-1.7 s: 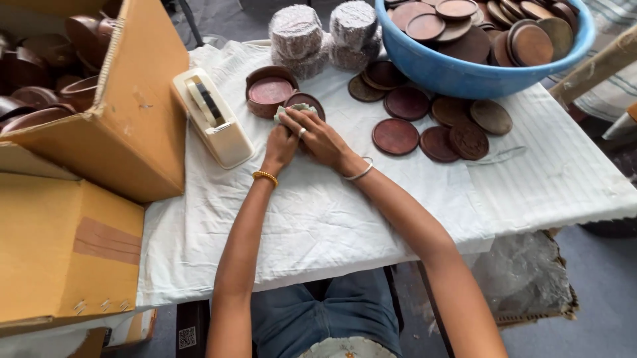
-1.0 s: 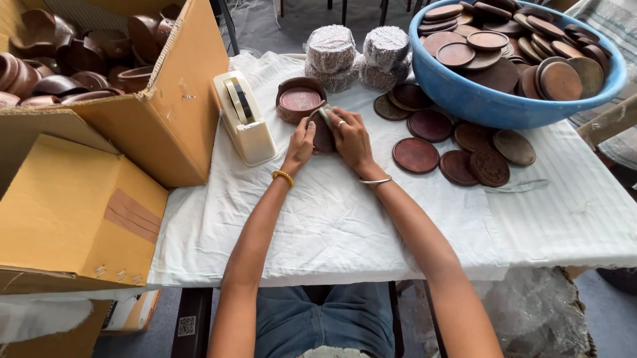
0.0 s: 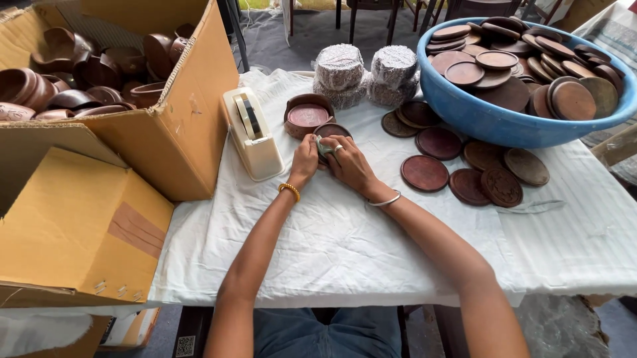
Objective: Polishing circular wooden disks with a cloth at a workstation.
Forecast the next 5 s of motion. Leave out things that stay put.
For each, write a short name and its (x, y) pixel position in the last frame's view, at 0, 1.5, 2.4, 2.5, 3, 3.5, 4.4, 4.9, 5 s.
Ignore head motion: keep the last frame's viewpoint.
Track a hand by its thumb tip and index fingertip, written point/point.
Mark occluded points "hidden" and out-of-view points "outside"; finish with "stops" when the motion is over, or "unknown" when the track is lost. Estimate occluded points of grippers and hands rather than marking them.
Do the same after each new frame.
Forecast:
small pale green polishing cloth: (324, 147) (347, 140) (344, 140) (354, 135) (358, 133) (360, 137) (335, 147) (339, 144) (344, 136)
left hand: (314, 134)/(320, 139) (338, 168)/(333, 138) (336, 162)/(331, 137) (336, 163)/(331, 134) (337, 166)/(330, 133) (338, 167)/(332, 134) (337, 171)/(327, 137) (338, 175)/(332, 142) (340, 175)/(332, 139)
right hand: (329, 154)/(322, 139) (340, 164)/(324, 146) (336, 164)/(324, 138) (338, 159)/(329, 131) (348, 154)/(335, 126) (346, 157)/(334, 129) (339, 168)/(323, 157) (335, 167)/(319, 149) (343, 156)/(328, 135)

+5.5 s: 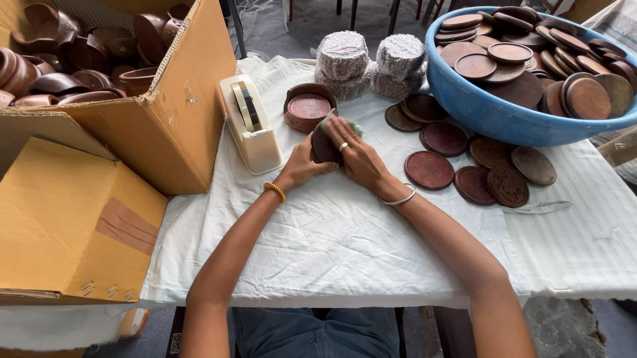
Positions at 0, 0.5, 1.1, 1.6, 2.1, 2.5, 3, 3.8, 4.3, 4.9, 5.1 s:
dark reddish-brown wooden disk: (327, 142) (330, 148) (335, 144) (332, 147) (332, 147) (330, 155) (331, 149) (332, 148) (329, 158) (326, 156) (331, 148)
small pale green polishing cloth: (342, 125) (326, 129) (350, 121) (345, 126) (344, 126) (325, 153) (340, 127) (345, 128) (325, 148) (327, 143) (344, 127)
left hand: (337, 167)/(328, 135) (336, 166)/(329, 147) (339, 164)/(333, 129) (338, 158)/(328, 161) stops
right hand: (343, 151)/(328, 121) (337, 146)/(320, 127) (354, 133)/(349, 110) (349, 136)/(345, 113) (347, 135)/(342, 116) (326, 159)/(306, 155) (347, 137)/(341, 115) (345, 133)/(340, 118) (327, 153)/(306, 149) (333, 152)/(314, 140) (345, 136)/(343, 115)

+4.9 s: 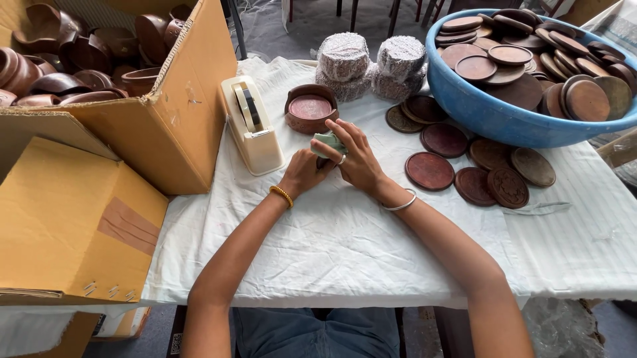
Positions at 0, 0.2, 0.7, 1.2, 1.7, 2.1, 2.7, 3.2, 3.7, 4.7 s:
dark reddish-brown wooden disk: (326, 157) (331, 150) (321, 149) (331, 150) (328, 144) (329, 148) (337, 148) (336, 150) (334, 153) (338, 143)
small pale green polishing cloth: (327, 144) (344, 129) (334, 151) (341, 134) (334, 129) (329, 124) (343, 129) (336, 139) (325, 145) (347, 122)
left hand: (333, 163)/(328, 160) (338, 160)/(327, 162) (319, 135)/(325, 135) (332, 154)/(332, 146) (324, 139)/(326, 134) (336, 157)/(332, 130) (340, 158)/(336, 136) (338, 159)/(335, 141) (334, 160)/(334, 154) (336, 156)/(331, 138)
right hand: (333, 153)/(314, 142) (346, 138)/(343, 116) (337, 151)/(333, 140) (347, 141)/(341, 128) (343, 148)/(334, 122) (345, 146)/(337, 117) (353, 136)/(349, 117) (341, 146)/(332, 129) (341, 149)/(319, 138) (353, 133)/(349, 110)

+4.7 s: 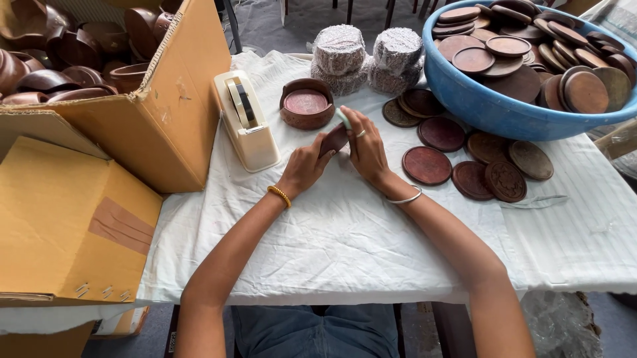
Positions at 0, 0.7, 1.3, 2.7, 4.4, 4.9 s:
dark reddish-brown wooden disk: (334, 139) (329, 148) (335, 141) (323, 154) (320, 141) (320, 141)
small pale green polishing cloth: (343, 118) (331, 135) (349, 120) (329, 144) (324, 146) (322, 149)
left hand: (332, 152)/(327, 134) (331, 152)/(327, 144) (336, 157)/(328, 132) (335, 158)/(330, 151) unknown
right hand: (350, 130)/(345, 106) (335, 143)/(319, 130) (351, 129)/(348, 112) (335, 146)/(323, 132) (337, 153)/(316, 136) (333, 156)/(313, 139)

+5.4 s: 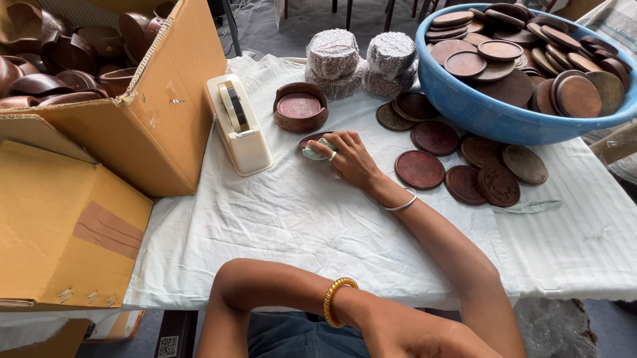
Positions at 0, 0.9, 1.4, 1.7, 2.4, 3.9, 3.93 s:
dark reddish-brown wooden disk: (316, 143) (326, 136) (330, 148) (336, 140) (331, 150) (327, 154) (328, 154)
small pale green polishing cloth: (317, 150) (341, 128) (334, 129) (350, 118) (336, 133) (328, 143) (329, 141)
right hand: (330, 159)/(308, 141) (344, 133)/(339, 120) (332, 139)/(331, 116) (352, 127)/(349, 109) (335, 141)/(330, 121) (327, 149)/(316, 134) (327, 147)/(317, 131)

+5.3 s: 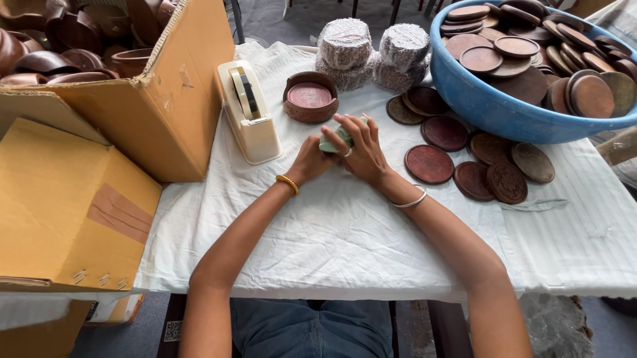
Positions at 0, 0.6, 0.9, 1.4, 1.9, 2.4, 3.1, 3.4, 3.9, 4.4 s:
small pale green polishing cloth: (334, 140) (348, 130) (339, 133) (342, 136) (339, 146) (356, 121) (359, 118) (335, 143) (355, 121) hidden
right hand: (334, 145)/(326, 126) (348, 133)/(344, 111) (340, 138)/(333, 117) (338, 140)/(332, 121) (344, 140)/(335, 127) (355, 125)/(354, 111) (364, 121)/(361, 105) (338, 146)/(321, 138) (359, 120)/(351, 110) (346, 131)/(335, 118)

